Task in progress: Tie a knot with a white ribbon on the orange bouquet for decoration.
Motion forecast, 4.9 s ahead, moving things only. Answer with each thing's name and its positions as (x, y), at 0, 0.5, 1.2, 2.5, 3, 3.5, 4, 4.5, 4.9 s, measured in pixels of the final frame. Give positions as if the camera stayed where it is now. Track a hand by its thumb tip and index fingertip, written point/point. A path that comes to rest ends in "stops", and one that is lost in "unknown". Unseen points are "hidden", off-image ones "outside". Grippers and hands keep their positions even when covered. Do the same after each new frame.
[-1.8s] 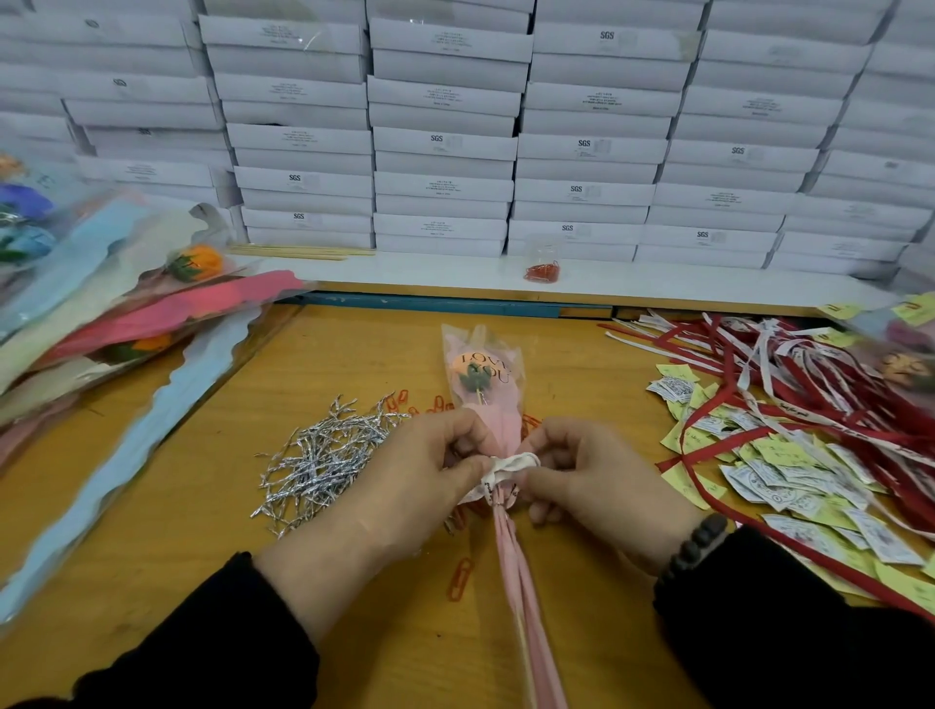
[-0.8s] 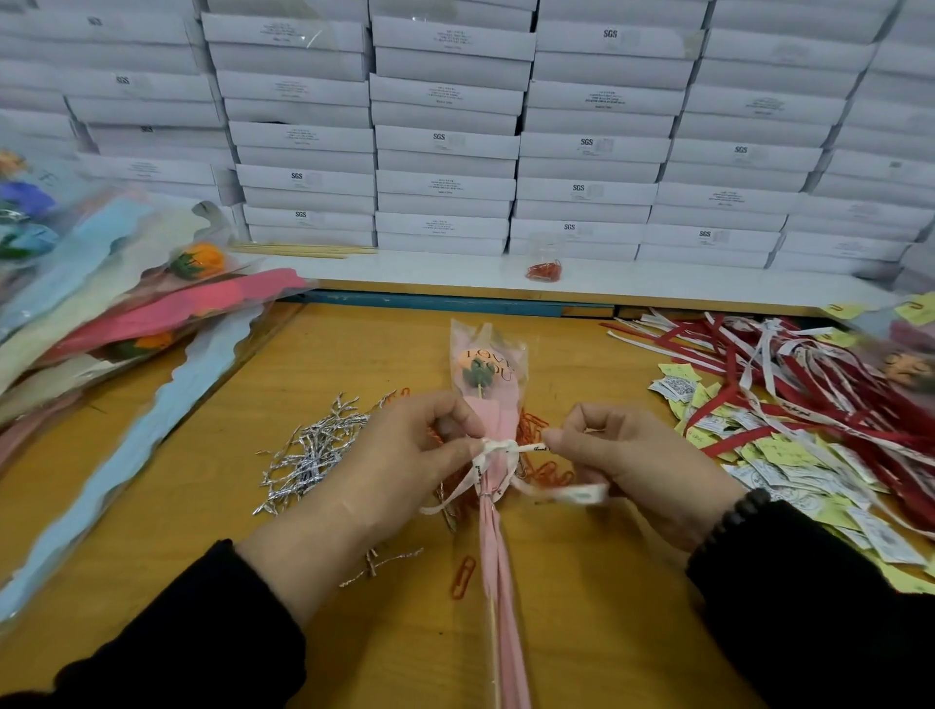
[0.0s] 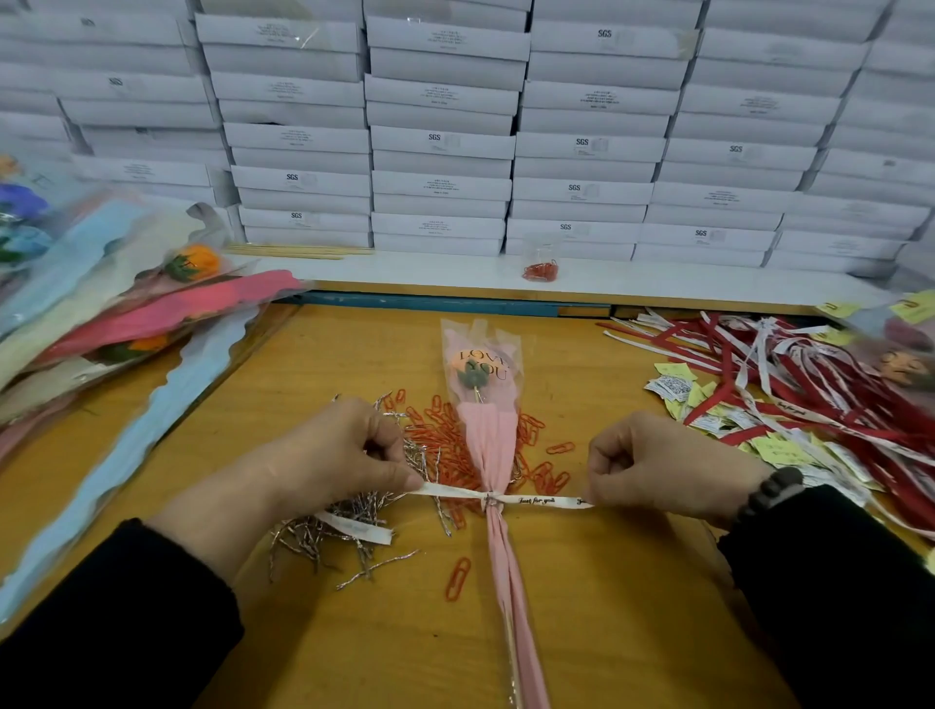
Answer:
orange rose bouquet in pink wrap: (492, 478) (497, 479) (504, 469) (495, 468) (485, 467) (483, 467) (480, 454) (475, 476) (479, 477)
white printed ribbon: (492, 498) (497, 499) (504, 487) (494, 483) (482, 480) (477, 483) (492, 452) (492, 472) (489, 481)
left hand: (428, 485)/(398, 492) (480, 479)/(470, 440) (474, 472)/(467, 481) (460, 423)/(470, 430) (472, 425)/(490, 434) (485, 416)/(469, 468) (489, 446)/(476, 478) (517, 474)/(498, 502) (515, 495)/(501, 498)
right hand: (572, 494)/(587, 500) (505, 504)/(509, 497) (520, 491)/(526, 492) (497, 487)/(510, 495) (480, 494)/(495, 503) (497, 479)/(523, 527) (503, 485)/(470, 456) (502, 488)/(461, 458) (497, 482)/(448, 433)

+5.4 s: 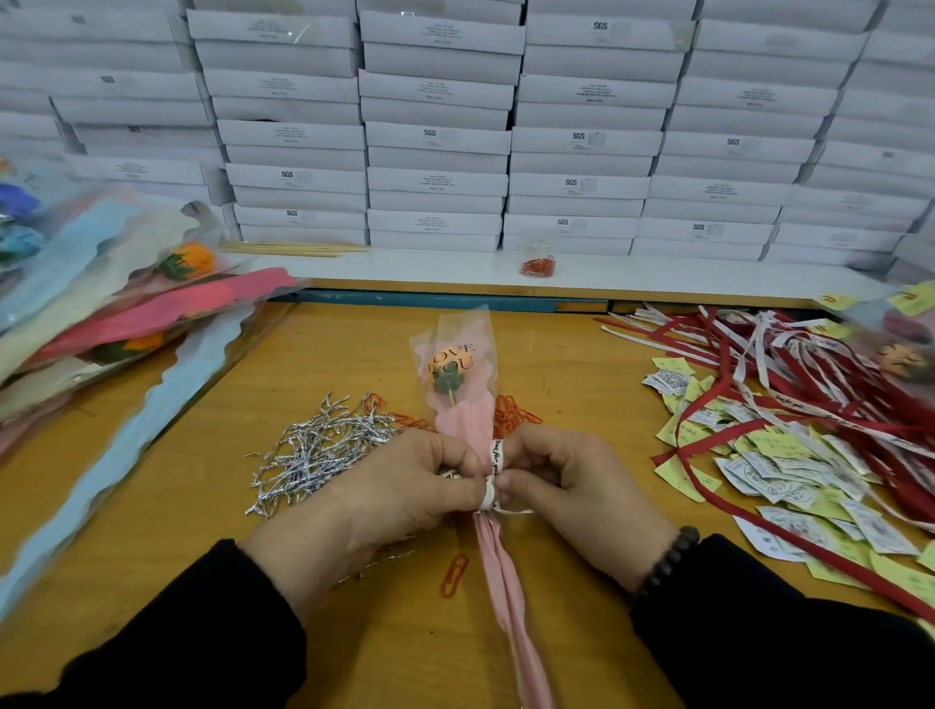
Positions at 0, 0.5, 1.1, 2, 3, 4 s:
orange rose bouquet in pink wrap: (479, 475) (488, 470) (497, 473) (489, 480) (471, 460) (439, 522)
white printed ribbon: (489, 488) (492, 484) (504, 493) (499, 510) (471, 464) (397, 572)
left hand: (499, 495)/(486, 500) (456, 493)/(453, 493) (465, 477)/(451, 485) (465, 470)/(458, 484) (423, 381)/(424, 420) (449, 516)/(486, 424)
right hand: (490, 478)/(492, 485) (510, 464)/(511, 471) (538, 485)/(546, 492) (540, 512)/(552, 513) (465, 483)/(489, 501) (567, 359)/(551, 394)

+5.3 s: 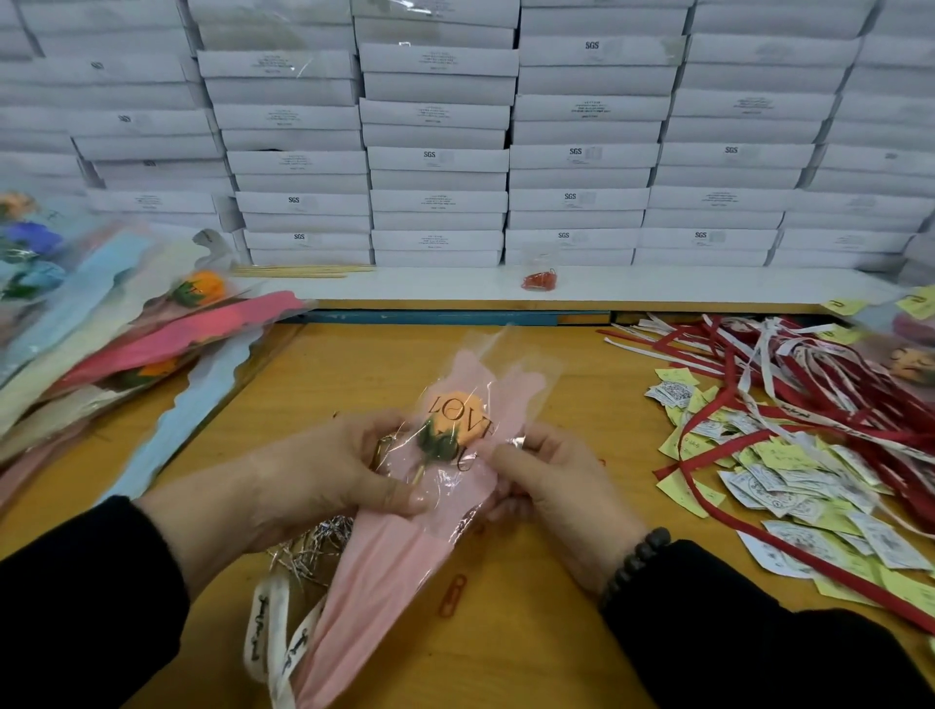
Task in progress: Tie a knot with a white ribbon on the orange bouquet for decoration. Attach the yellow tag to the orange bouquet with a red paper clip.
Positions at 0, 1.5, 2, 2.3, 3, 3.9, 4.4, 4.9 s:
orange rose bouquet in pink wrap: (373, 592) (387, 546) (349, 639) (351, 633) (378, 645) (386, 634) stops
yellow paper tag: (690, 493) (690, 493) (690, 493) (690, 493) (690, 493) (690, 493) (689, 492) (676, 373)
left hand: (425, 518)/(457, 444) (460, 379)/(454, 381) (458, 394)/(460, 401) (455, 402)/(459, 402) (459, 403)/(456, 408) stops
right hand: (473, 449)/(489, 461) (518, 418)/(532, 417) (424, 521)/(426, 476) (477, 421)/(474, 448) (505, 450)/(492, 428) (676, 494)/(650, 476) (672, 468)/(685, 467) (697, 352)/(707, 357)

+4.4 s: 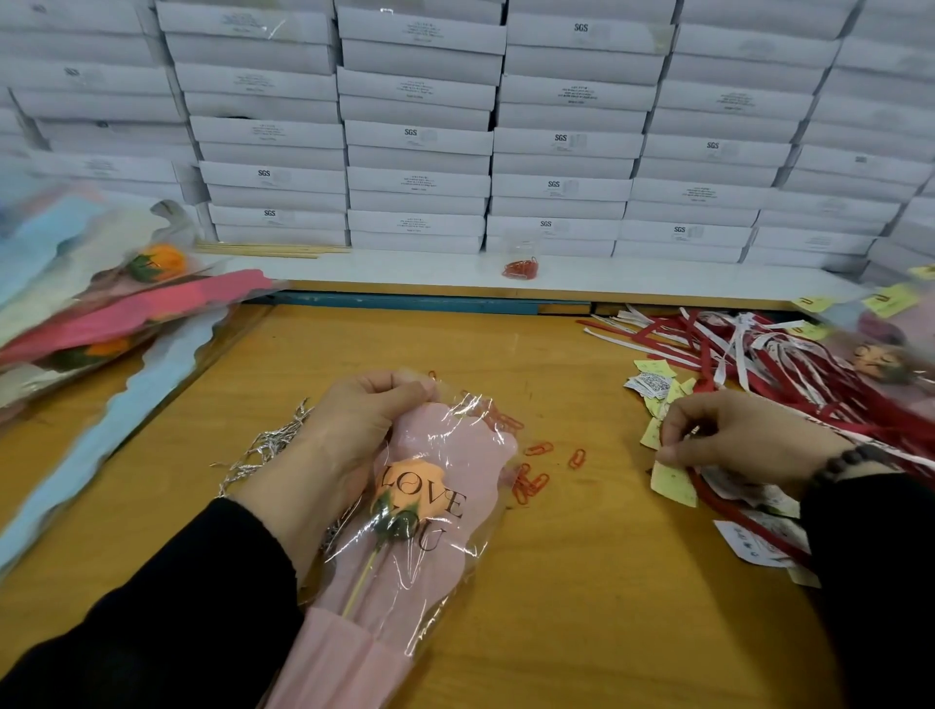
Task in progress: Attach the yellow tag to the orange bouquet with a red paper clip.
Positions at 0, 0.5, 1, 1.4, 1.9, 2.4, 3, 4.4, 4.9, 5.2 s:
yellow paper tag: (673, 482) (666, 361) (475, 381) (466, 388) (483, 390) (448, 390) (450, 411) (440, 410) stops
red paper clip: (538, 449) (538, 449) hidden hidden hidden hidden hidden hidden (535, 449) (544, 373)
left hand: (435, 388)/(437, 399) (436, 391)/(439, 396) (440, 390)/(448, 397) (442, 392)/(446, 401) (445, 397)/(447, 404) (453, 396)/(454, 394) (454, 393)/(458, 398) (444, 390)/(449, 402) stops
right hand: (651, 458)/(664, 458) (680, 342)/(691, 347) (479, 379)/(468, 353) (468, 392)/(439, 356) (480, 376)/(455, 366) (453, 369)/(446, 360) (450, 386)/(460, 388) (530, 414)/(523, 409) (524, 445)/(525, 442) (538, 374)/(524, 368)

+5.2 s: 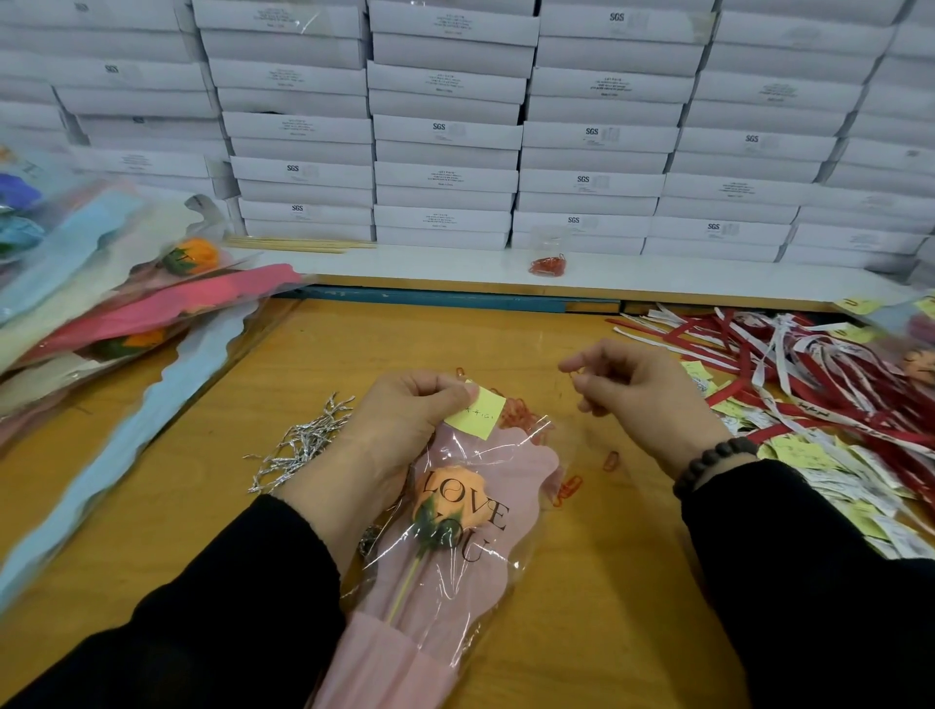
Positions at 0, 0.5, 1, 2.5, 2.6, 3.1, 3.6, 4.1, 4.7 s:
red paper clip: (580, 373) (525, 386) (525, 389) (502, 395) (502, 395) (500, 397) (491, 387) (489, 398) (500, 394)
left hand: (480, 388)/(482, 403) (490, 392)/(489, 409) (492, 395)/(491, 410) (495, 402)/(494, 408) (494, 402)/(495, 408) (498, 397)/(498, 409) (487, 389)/(490, 396) (490, 392)/(493, 403) (493, 376)/(500, 401)
right hand: (572, 373)/(558, 367) (532, 380)/(537, 369) (525, 379)/(522, 367) (495, 376)/(511, 382) (495, 378)/(509, 383) (492, 380)/(502, 388) (491, 390)/(487, 376) (491, 390)/(488, 386) (506, 382)/(499, 377)

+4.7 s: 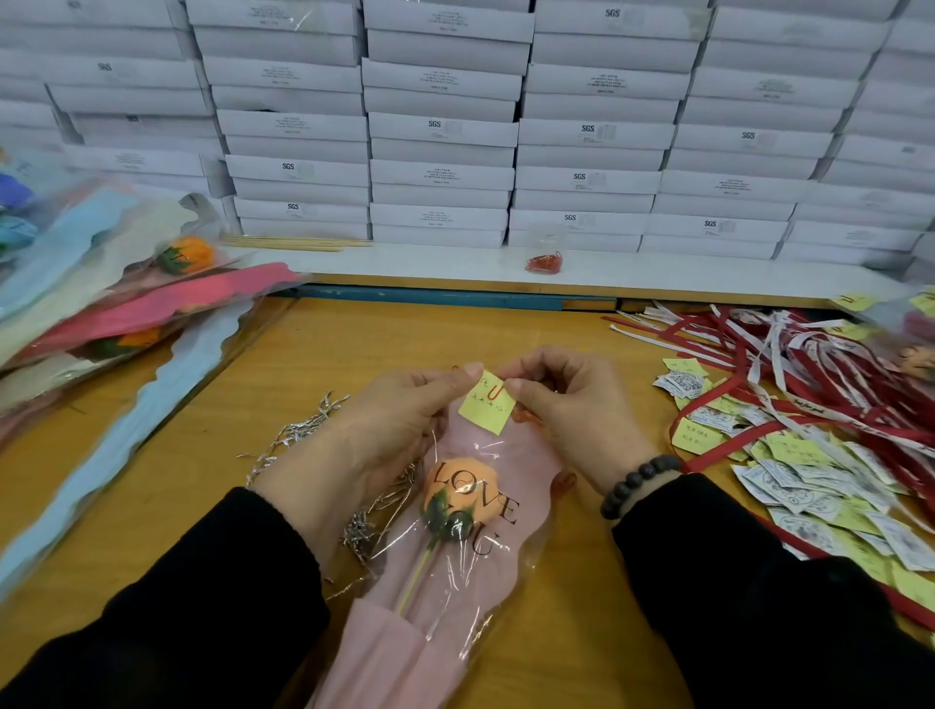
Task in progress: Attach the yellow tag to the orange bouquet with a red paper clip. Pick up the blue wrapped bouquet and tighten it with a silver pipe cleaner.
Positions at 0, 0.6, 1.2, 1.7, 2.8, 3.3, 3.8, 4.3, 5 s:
orange rose bouquet in pink wrap: (406, 626) (401, 560) (450, 464) (441, 396) hidden hidden hidden hidden hidden
white printed ribbon: hidden (318, 640) (318, 640) (449, 418) hidden hidden hidden hidden hidden
yellow paper tag: (488, 402) (482, 340) (482, 340) (482, 340) hidden hidden hidden hidden hidden
red paper clip: (494, 392) (485, 337) hidden hidden hidden hidden hidden hidden hidden
blue wrapped bouquet: (129, 433) (129, 433) (129, 433) (129, 433) (129, 433) (129, 433) (129, 433) (152, 387) (215, 388)
left hand: (487, 374)/(494, 399) (468, 402)/(472, 416) (473, 401)/(480, 419) (438, 357)/(412, 343) unknown
right hand: (501, 380)/(493, 375) (546, 326)/(546, 362) (506, 381)/(503, 392) (441, 440)/(469, 437) unknown

